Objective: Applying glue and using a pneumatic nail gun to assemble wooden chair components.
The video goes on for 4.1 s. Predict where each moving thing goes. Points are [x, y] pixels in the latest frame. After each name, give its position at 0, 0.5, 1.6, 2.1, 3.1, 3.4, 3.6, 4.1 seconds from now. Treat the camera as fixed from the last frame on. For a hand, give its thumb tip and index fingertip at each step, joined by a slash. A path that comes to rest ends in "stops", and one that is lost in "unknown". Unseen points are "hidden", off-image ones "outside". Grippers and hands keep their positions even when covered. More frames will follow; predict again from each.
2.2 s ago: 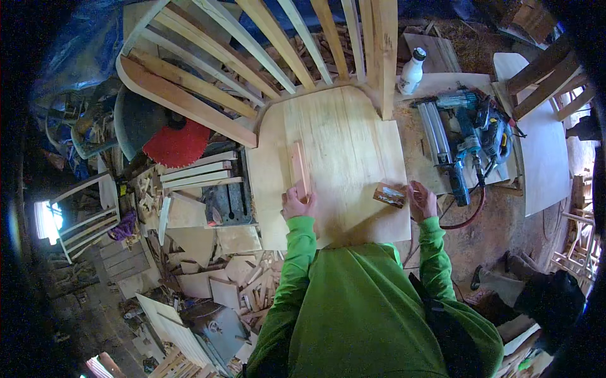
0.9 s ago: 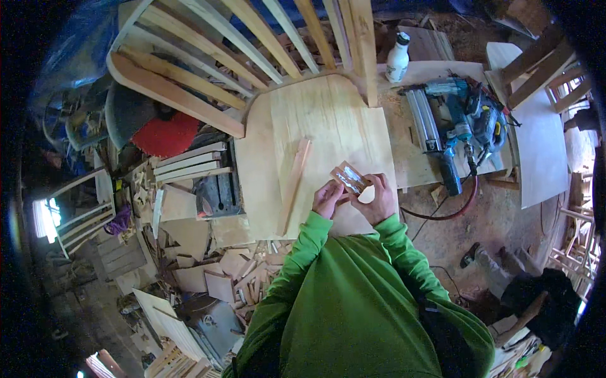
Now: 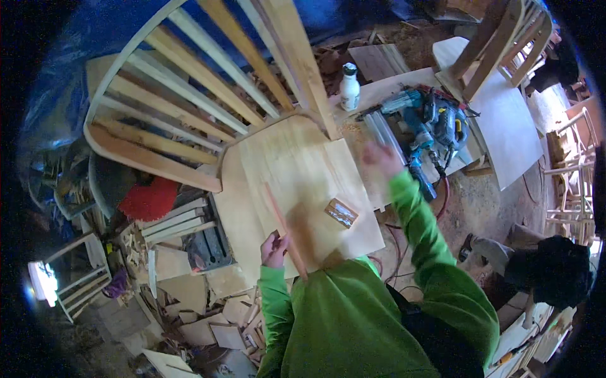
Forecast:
long wooden strip: [285, 232] [283, 242] [282, 248] [253, 290] [215, 318] [213, 319] stops
white glue bottle: [349, 88] [364, 77] [358, 204] [286, 285] [246, 300] [242, 298] [232, 302] [211, 310]
left hand: [283, 237]/[283, 231] [282, 251]/[286, 238] [279, 245]/[282, 226] [257, 292]/[258, 272] [234, 313]/[229, 295] [232, 312]/[227, 294] [232, 312]/[226, 294] [226, 309]/[224, 289]
right hand: [369, 143]/[366, 151] [373, 85]/[357, 94] [387, 196]/[389, 171] [323, 292]/[344, 273] [252, 322]/[267, 296] [242, 324]/[260, 298] [226, 329]/[241, 308] [208, 331]/[212, 323]

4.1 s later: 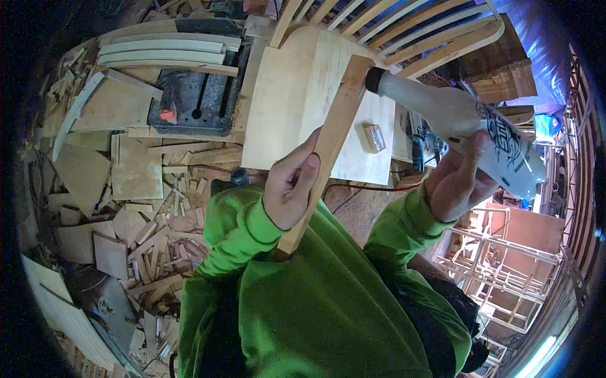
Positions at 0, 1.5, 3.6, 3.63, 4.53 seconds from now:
long wooden strip: [327, 151] [265, 124] [237, 122] [242, 122] [334, 71]
white glue bottle: [459, 123] [503, 241] [412, 138] [414, 138] [414, 105]
left hand: [315, 159]/[318, 130] [249, 110]/[255, 85] [223, 107]/[221, 101] [226, 109]/[224, 103] [336, 80]/[328, 62]
right hand: [479, 138]/[498, 129] [387, 142]/[408, 120] [401, 134]/[390, 126] [403, 134]/[393, 126] [401, 110]/[392, 103]

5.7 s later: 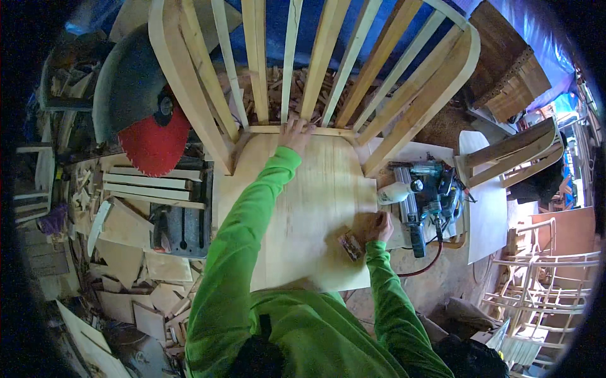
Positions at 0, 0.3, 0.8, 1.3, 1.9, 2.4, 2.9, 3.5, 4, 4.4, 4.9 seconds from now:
left hand: [303, 138]/[315, 126] [302, 137]/[309, 126] [297, 144]/[309, 128] [295, 140]/[301, 130] [297, 146]/[292, 132] [284, 149]/[278, 133] [287, 150]/[280, 131] [289, 151]/[286, 134] [293, 149]/[289, 131] [290, 147]/[289, 130] [290, 145]/[288, 129]
right hand: [378, 212]/[378, 216] [378, 213]/[377, 216] [379, 213]/[378, 218] [377, 215]/[378, 217] [379, 214]/[378, 217] [340, 165]/[343, 158] [345, 150]/[347, 141] [336, 147]/[342, 136] [346, 152]/[348, 146] [365, 248]/[367, 232] [368, 251]/[358, 227]

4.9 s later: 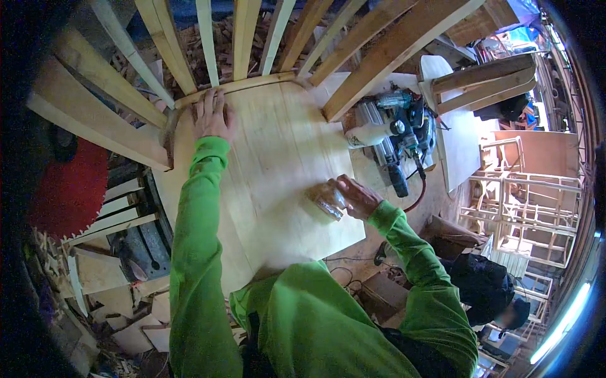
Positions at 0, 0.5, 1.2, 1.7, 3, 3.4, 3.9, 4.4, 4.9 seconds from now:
small wooden block: [333, 196] [297, 164] [255, 189] [172, 119] [155, 135] [154, 135] [154, 136] [164, 130] [169, 127]
left hand: [228, 108]/[222, 90] [228, 118]/[221, 107] [250, 197]/[240, 159] [177, 119]/[175, 95] [157, 137]/[159, 118] [157, 136]/[157, 122] [159, 136]/[154, 127] [201, 140]/[175, 134] [213, 131]/[180, 126]
right hand: [349, 204]/[332, 182] [304, 183]/[303, 140] [276, 216]/[256, 157] [288, 145]/[293, 125] [295, 142]/[291, 125] [295, 141]/[292, 124] [296, 143]/[293, 126] [300, 147]/[300, 130] [300, 138]/[303, 123]

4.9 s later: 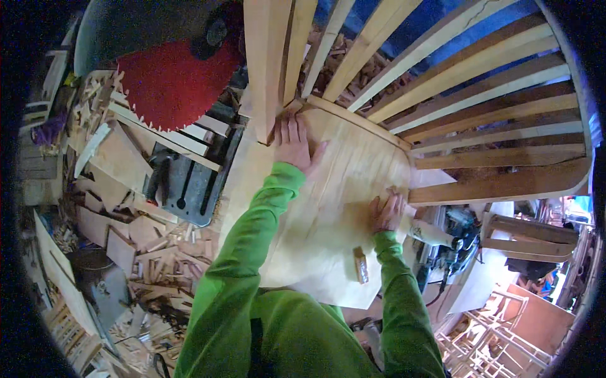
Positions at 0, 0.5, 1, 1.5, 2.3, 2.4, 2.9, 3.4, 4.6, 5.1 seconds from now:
small wooden block: [292, 109] [290, 109] [291, 109] [287, 113] [281, 104] [289, 100] [283, 101] [287, 102] [280, 96] [286, 98]
left hand: [323, 142]/[299, 115] [326, 126]/[302, 119] [327, 127]/[303, 119] [337, 157]/[328, 135] [275, 116]/[273, 109] [277, 111]/[275, 107] [276, 109]/[273, 106] [278, 111]/[277, 108] [274, 104]/[273, 95] [277, 111]/[275, 100]

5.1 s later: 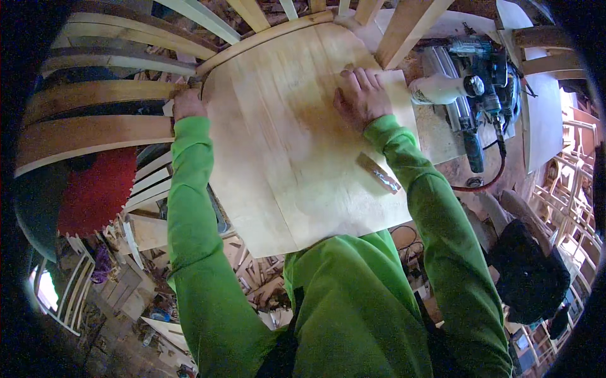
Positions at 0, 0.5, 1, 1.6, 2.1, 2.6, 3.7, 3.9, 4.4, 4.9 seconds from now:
small wooden block: [195, 88] [195, 102] stops
small wooden block: [380, 174] [380, 174] [370, 177] [359, 24] [360, 39] [361, 37] [357, 34] stops
left hand: [202, 101]/[193, 95] [299, 145]/[292, 121] [353, 183]/[354, 164] [343, 36]/[360, 28] [357, 50]/[370, 44] [367, 50]/[371, 44] [369, 50]/[345, 18] [371, 48]/[346, 18] [358, 37]/[348, 28] [356, 36]/[347, 27]
right hand: [348, 94]/[344, 73] [336, 92]/[342, 74] [335, 94]/[341, 74] [344, 96]/[342, 77] [338, 102]/[342, 80] [349, 106]/[344, 81] [343, 103]/[345, 78] [340, 105]/[347, 78] [346, 100]/[342, 79] [345, 98]/[341, 79]

